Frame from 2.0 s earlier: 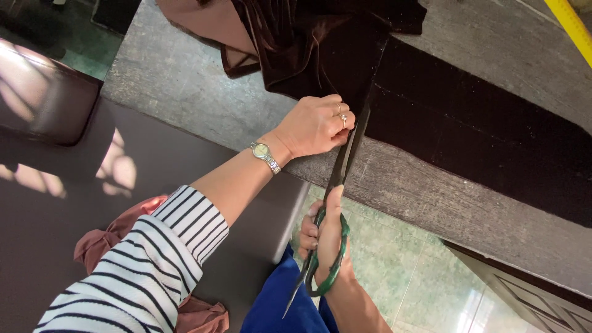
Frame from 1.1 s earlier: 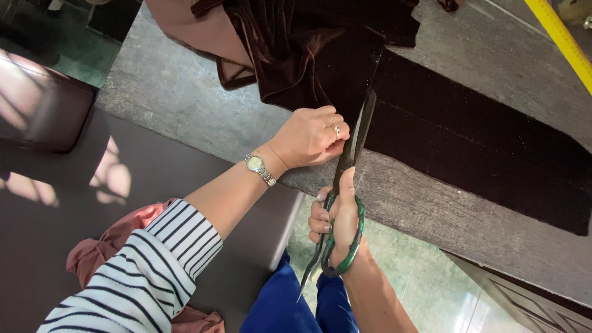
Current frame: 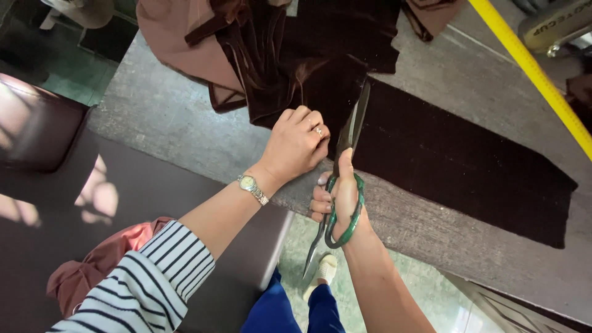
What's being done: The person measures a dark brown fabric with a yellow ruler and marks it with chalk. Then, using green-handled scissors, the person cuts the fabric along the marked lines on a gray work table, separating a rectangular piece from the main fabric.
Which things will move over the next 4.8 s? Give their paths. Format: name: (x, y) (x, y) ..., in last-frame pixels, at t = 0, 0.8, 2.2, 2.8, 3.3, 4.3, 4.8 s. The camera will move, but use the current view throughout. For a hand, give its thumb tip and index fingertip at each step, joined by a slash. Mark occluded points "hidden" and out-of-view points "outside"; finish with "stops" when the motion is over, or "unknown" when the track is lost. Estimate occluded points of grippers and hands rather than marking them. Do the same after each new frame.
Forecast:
green-handled scissors: (345, 165) (348, 157) (475, 179) (541, 136) (542, 142) outside outside
large crumpled brown velvet fabric: (268, 56) (269, 51) (276, 29) (283, 12) outside hidden hidden
left hand: (327, 137)/(319, 139) (328, 135)/(318, 139) (331, 101)/(335, 93) (307, 40)/outside outside unknown
right hand: (352, 150)/(321, 180) (355, 138)/(328, 170) (484, 175)/(458, 207) (545, 135)/(528, 168) (549, 141)/(527, 174) (591, 212)/(575, 228) outside

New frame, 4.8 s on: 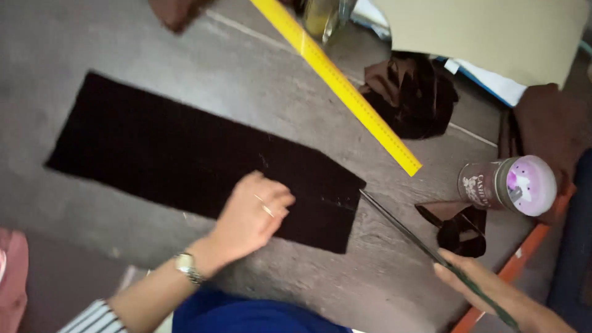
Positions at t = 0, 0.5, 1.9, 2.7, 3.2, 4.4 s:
green-handled scissors: (435, 256) (448, 238) (432, 228) (414, 220) (415, 222) (400, 217)
left hand: (285, 207)/(293, 200) (347, 259)/(355, 242) stops
right hand: (446, 287)/(438, 255) (456, 246)/(447, 261) (428, 238)/(431, 247) (415, 232)/(407, 215) (410, 233)/(409, 233) (393, 226)/(413, 233)

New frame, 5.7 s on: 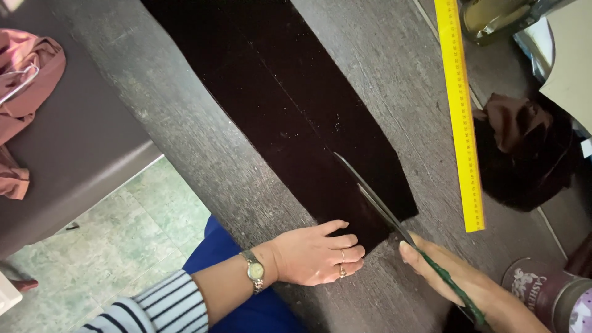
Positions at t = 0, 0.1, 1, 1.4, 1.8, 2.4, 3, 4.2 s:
green-handled scissors: (409, 240) (409, 242) (409, 238) (393, 219) (396, 216) (383, 201) (366, 188) (340, 150)
left hand: (343, 274)/(359, 262) (341, 267)/(357, 257) (295, 185)/(306, 175) (294, 184)/(306, 173) (295, 183)/(308, 171) (296, 183)/(308, 170) (229, 100)/(236, 81) (233, 97)/(233, 72)
right hand: (402, 246)/(400, 261) (402, 248)/(391, 260) (402, 247)/(421, 273) (382, 228)/(402, 247) (388, 224)/(408, 251) (368, 204)/(383, 209) (352, 195)/(382, 215) (329, 160)/(350, 171)

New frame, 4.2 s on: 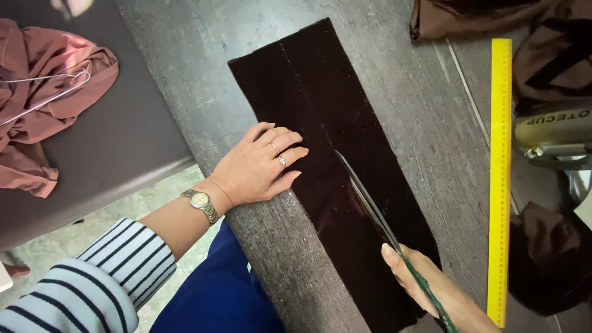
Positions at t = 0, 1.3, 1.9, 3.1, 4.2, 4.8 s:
green-handled scissors: (394, 243) (375, 200) (365, 172) (351, 153) (334, 125) (326, 113)
left hand: (300, 173)/(305, 151) (284, 112)/(284, 84) (279, 95)/(286, 65) (279, 95)/(280, 61) (280, 94)/(276, 52) (279, 96)/(274, 53)
right hand: (383, 252)/(402, 267) (374, 218)/(378, 245) (367, 189)/(367, 220) (348, 166)/(370, 193) (335, 140)/(352, 173) (326, 125)/(342, 160)

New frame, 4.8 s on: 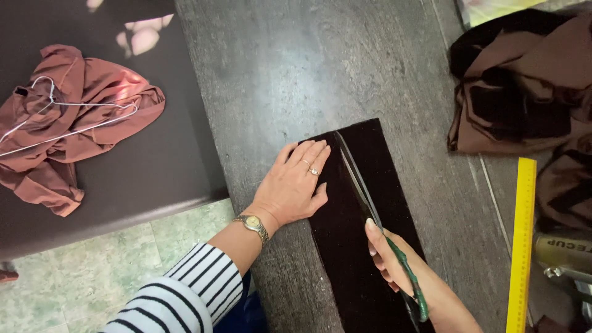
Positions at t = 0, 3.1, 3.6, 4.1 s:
green-handled scissors: (379, 227) (533, 290) stops
rectangular dark brown velvet piece: (365, 250) (379, 247) (357, 196) (575, 79)
left hand: (326, 184)/(329, 147) (371, 149)/(369, 125) (415, 186)/(424, 164) outside
right hand: (367, 221)/(377, 254) (429, 314)/(431, 326) (407, 180)/(404, 169) (425, 204)/(414, 198)

